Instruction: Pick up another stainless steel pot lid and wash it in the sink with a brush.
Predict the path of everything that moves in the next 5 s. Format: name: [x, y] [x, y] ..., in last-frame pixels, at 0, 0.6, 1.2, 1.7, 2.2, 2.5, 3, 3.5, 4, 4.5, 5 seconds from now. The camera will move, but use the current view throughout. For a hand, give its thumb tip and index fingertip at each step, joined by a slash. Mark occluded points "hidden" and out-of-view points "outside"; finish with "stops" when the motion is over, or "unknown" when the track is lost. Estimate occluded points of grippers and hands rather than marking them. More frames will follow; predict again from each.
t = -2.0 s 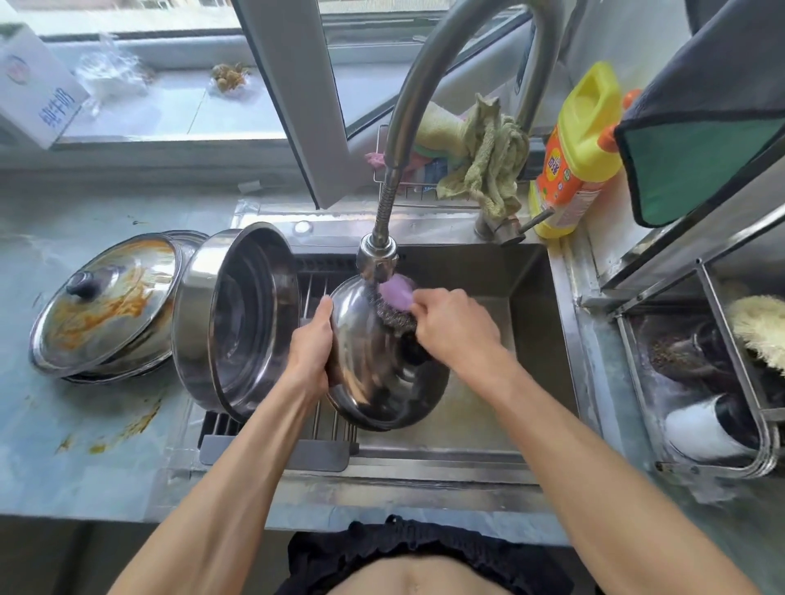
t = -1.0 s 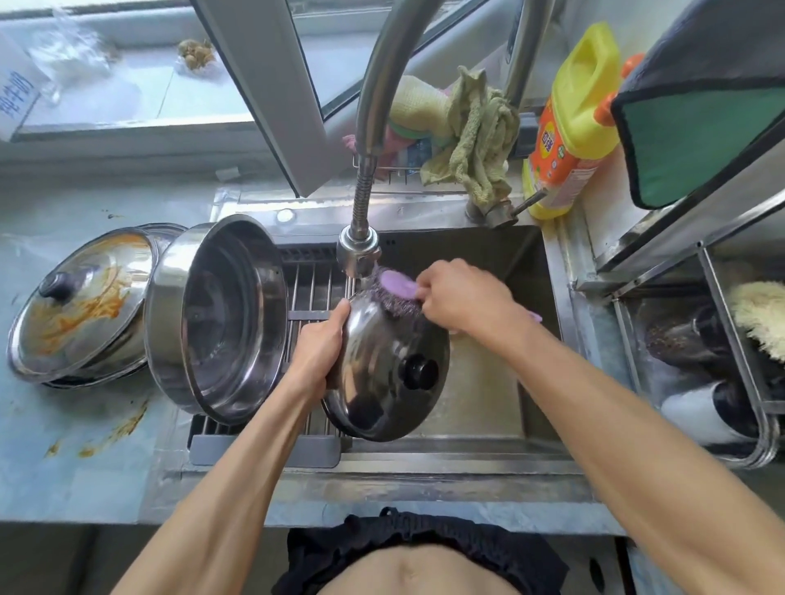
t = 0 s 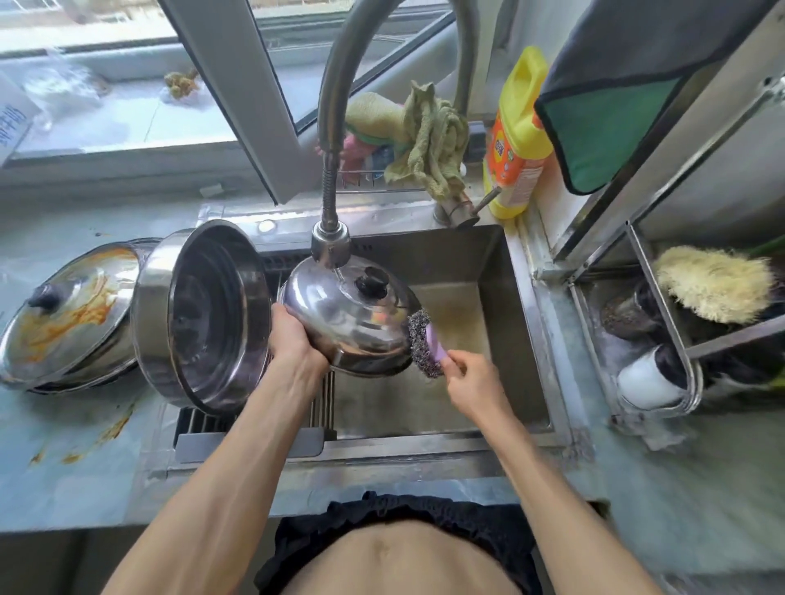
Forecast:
stainless steel pot lid with black knob: [351, 314] [377, 343] [358, 346] [337, 333] [363, 352] [383, 352] [374, 361] [373, 356] [351, 336] [336, 337] [334, 325]
purple-handled steel wool brush: [430, 346] [362, 280] [345, 293] [347, 244] [362, 274] [427, 300] [367, 310] [398, 283] [398, 352] [361, 318] [401, 332]
curved steel faucet spout: [334, 104] [334, 104] [334, 104] [317, 83] [393, 127] [358, 122] stops
left hand: [294, 295]/[313, 296] [319, 291]/[345, 318] [304, 295]/[325, 311] [277, 285]/[300, 299] [304, 304]/[327, 316] [326, 308]/[351, 324] [323, 308]/[344, 331] [321, 307]/[339, 325] [296, 304]/[323, 319] [283, 302]/[314, 325] [271, 293]/[298, 308]
right hand: [443, 359]/[433, 370] [381, 290]/[386, 292] [362, 299]/[360, 301] [360, 258]/[319, 228] [392, 291]/[372, 271] [444, 313]/[443, 314] [392, 314]/[382, 315] [424, 292]/[412, 293] [421, 362]/[412, 356] [385, 332]/[372, 321] [420, 341]/[410, 340]

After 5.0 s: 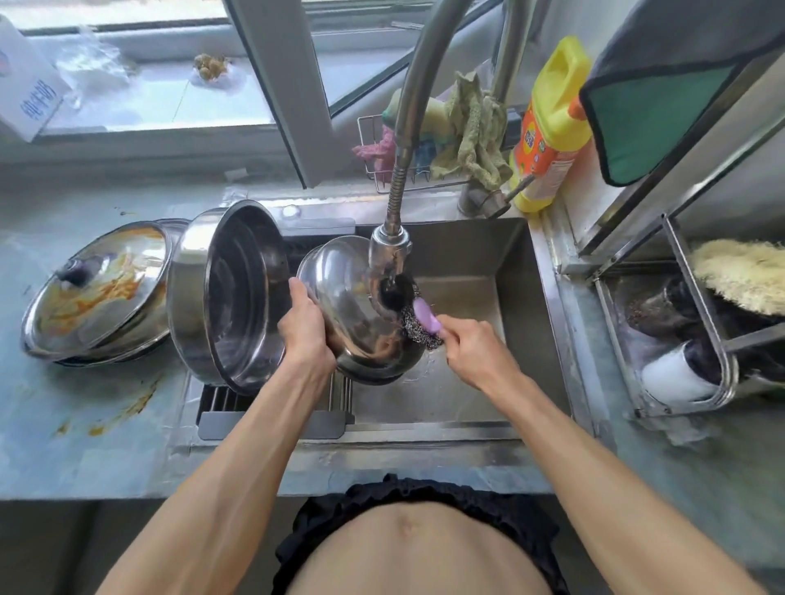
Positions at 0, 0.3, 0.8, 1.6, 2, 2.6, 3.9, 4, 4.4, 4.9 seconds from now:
stainless steel pot lid with black knob: [361, 309] [362, 302] [374, 332] [373, 307] [393, 340] [374, 307] [394, 343] [392, 352] [395, 351] [402, 348]
purple-handled steel wool brush: [426, 320] [401, 308] [377, 287] [442, 327] [400, 290] [453, 320] [416, 299] [402, 309] [401, 299] [431, 274]
left hand: [300, 275]/[326, 291] [307, 267]/[338, 291] [337, 272]/[352, 305] [309, 276]/[333, 289] [355, 276]/[376, 310] [308, 269]/[334, 286] [366, 285]/[379, 330] [364, 308]/[371, 340] [372, 307]/[367, 348] [367, 311]/[366, 355]
right hand: [445, 329]/[434, 328] [424, 318]/[415, 319] [404, 299]/[384, 282] [461, 340]/[453, 340] [422, 301]/[416, 298] [469, 334]/[454, 328] [436, 309]/[428, 310] [423, 310]/[421, 314] [434, 305]/[424, 304] [442, 271]/[437, 277]

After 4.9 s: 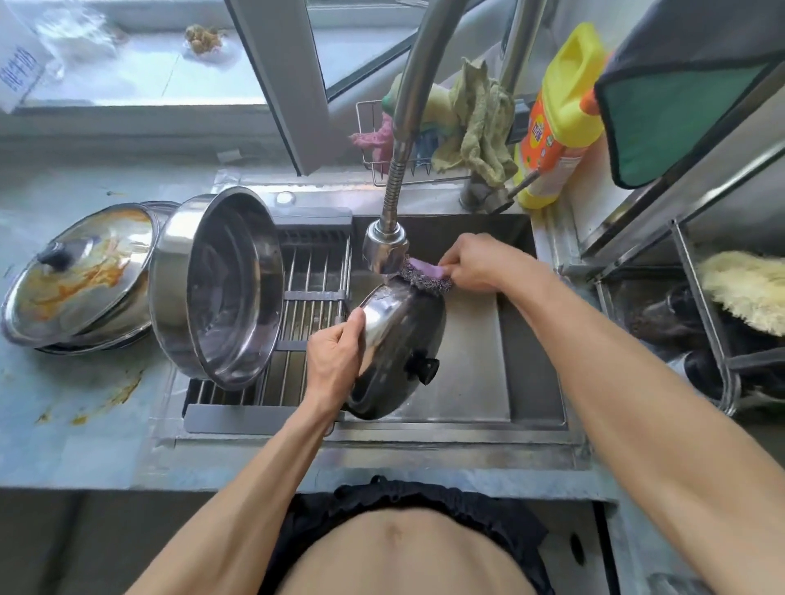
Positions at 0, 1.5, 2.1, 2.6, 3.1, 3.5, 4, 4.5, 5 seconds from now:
stainless steel pot lid with black knob: [395, 348] [383, 281] [410, 337] [392, 340] [381, 329] [426, 340] [418, 332] [387, 319] [388, 315]
purple-handled steel wool brush: [428, 272] [469, 320] [419, 295] [439, 258] [449, 309] [490, 311] [508, 309] [445, 278] [448, 272]
left hand: [360, 309]/[357, 354] [322, 279]/[355, 274] [368, 264]/[406, 308] [353, 294]/[367, 327] [341, 300]/[368, 320] [374, 326]/[384, 337] [357, 335]/[365, 335] [327, 330]/[336, 329] [332, 315]/[357, 323]
right hand: [439, 269]/[434, 275] [483, 341]/[473, 329] [437, 312]/[430, 299] [449, 266]/[448, 288] [422, 310]/[432, 321] [463, 316]/[484, 325] [496, 309]/[499, 334] [415, 278]/[437, 297] [419, 290]/[446, 292]

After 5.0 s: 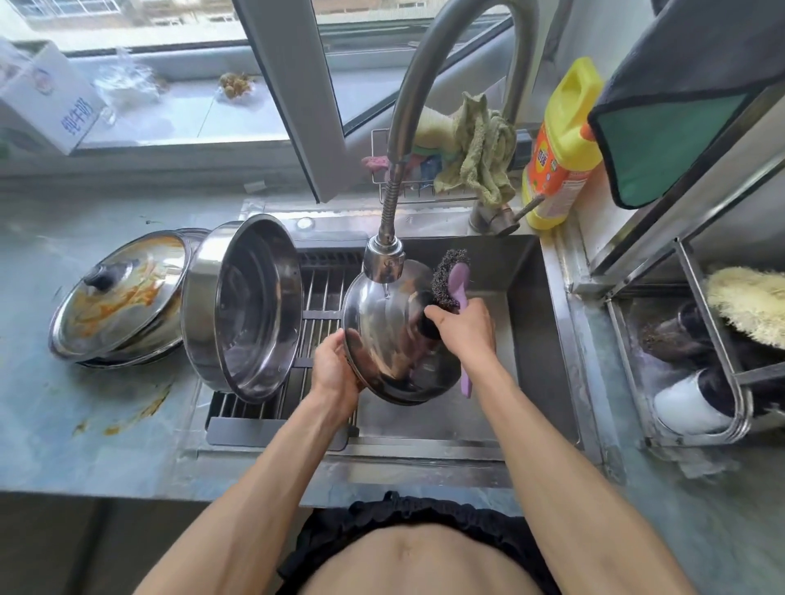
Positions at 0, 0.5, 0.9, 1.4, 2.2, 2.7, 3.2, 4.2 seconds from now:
stainless steel pot lid with black knob: [400, 331] [418, 330] [404, 335] [401, 343] [387, 342] [380, 352] [389, 357] [419, 332]
purple-handled steel wool brush: [457, 290] [479, 292] [453, 290] [445, 293] [422, 293] [394, 302] [411, 285] [519, 300]
left hand: [346, 332]/[370, 339] [366, 349]/[369, 345] [352, 314]/[357, 319] [344, 331]/[353, 332] [329, 350]/[332, 336] [320, 334]/[315, 334] [335, 314]/[344, 319] [401, 307]/[396, 320]
right hand: [429, 307]/[456, 309] [453, 309]/[466, 318] [432, 316]/[446, 318] [423, 321]/[437, 320] [425, 308]/[438, 332] [410, 306]/[420, 318] [424, 285]/[434, 305] [506, 306]/[506, 329]

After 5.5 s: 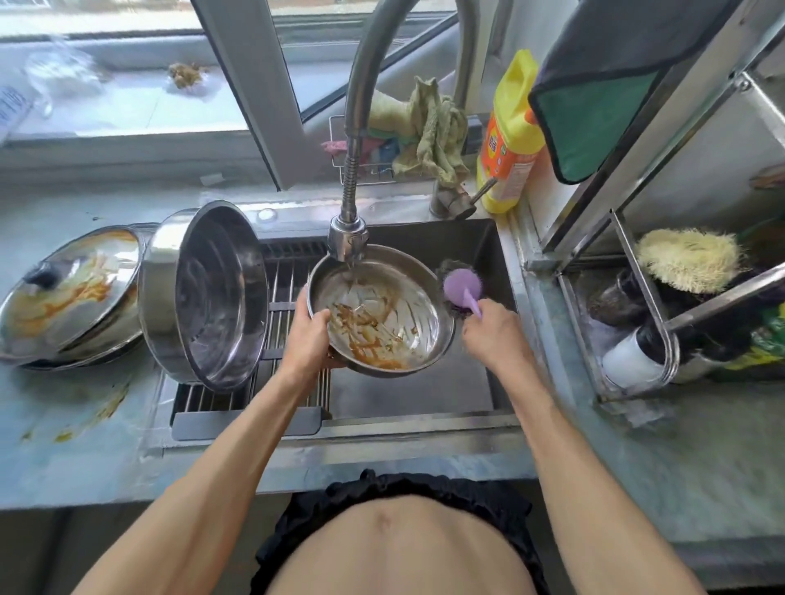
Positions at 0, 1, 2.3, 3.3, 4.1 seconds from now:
stainless steel pot lid with black knob: [381, 310] [399, 345] [372, 322] [367, 284] [359, 293]
purple-handled steel wool brush: [464, 291] [372, 324] [378, 323] [354, 330] [378, 340]
left hand: [327, 313]/[324, 280] [338, 330]/[358, 302] [324, 303]/[337, 269] [311, 296]/[310, 249] [300, 295]/[311, 251]
right hand: [477, 315]/[474, 317] [398, 336]/[389, 344] [399, 333]/[393, 343] [379, 338]/[383, 351] [409, 341]/[400, 345]

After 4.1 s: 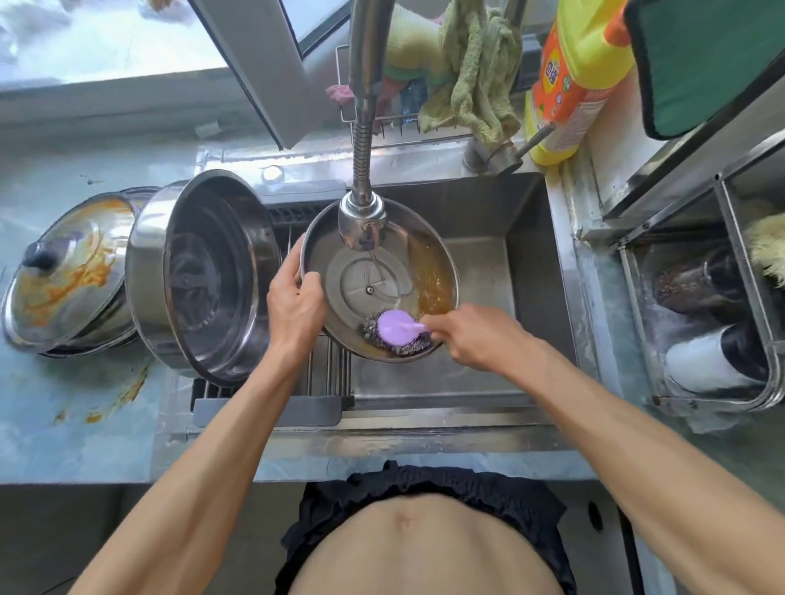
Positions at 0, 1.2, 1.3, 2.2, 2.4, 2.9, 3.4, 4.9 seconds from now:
stainless steel pot lid with black knob: [379, 278] [407, 306] [397, 296] [403, 287] [420, 297] [390, 293] [389, 292] [387, 274]
purple-handled steel wool brush: [401, 329] [418, 276] [431, 297] [390, 340] [377, 291] [418, 340] [411, 277] [399, 331]
left hand: [312, 282]/[322, 230] [345, 303]/[345, 250] [340, 293]/[341, 240] [342, 271]/[333, 237] [352, 274]/[344, 243] [329, 277]/[322, 248] [326, 273]/[333, 253] [337, 254]/[334, 216]
right hand: [436, 331]/[427, 334] [446, 292]/[440, 292] [461, 314]/[454, 315] [415, 350]/[406, 355] [401, 299]/[390, 300] [447, 341]/[447, 346] [435, 290]/[433, 295] [424, 329]/[418, 332]

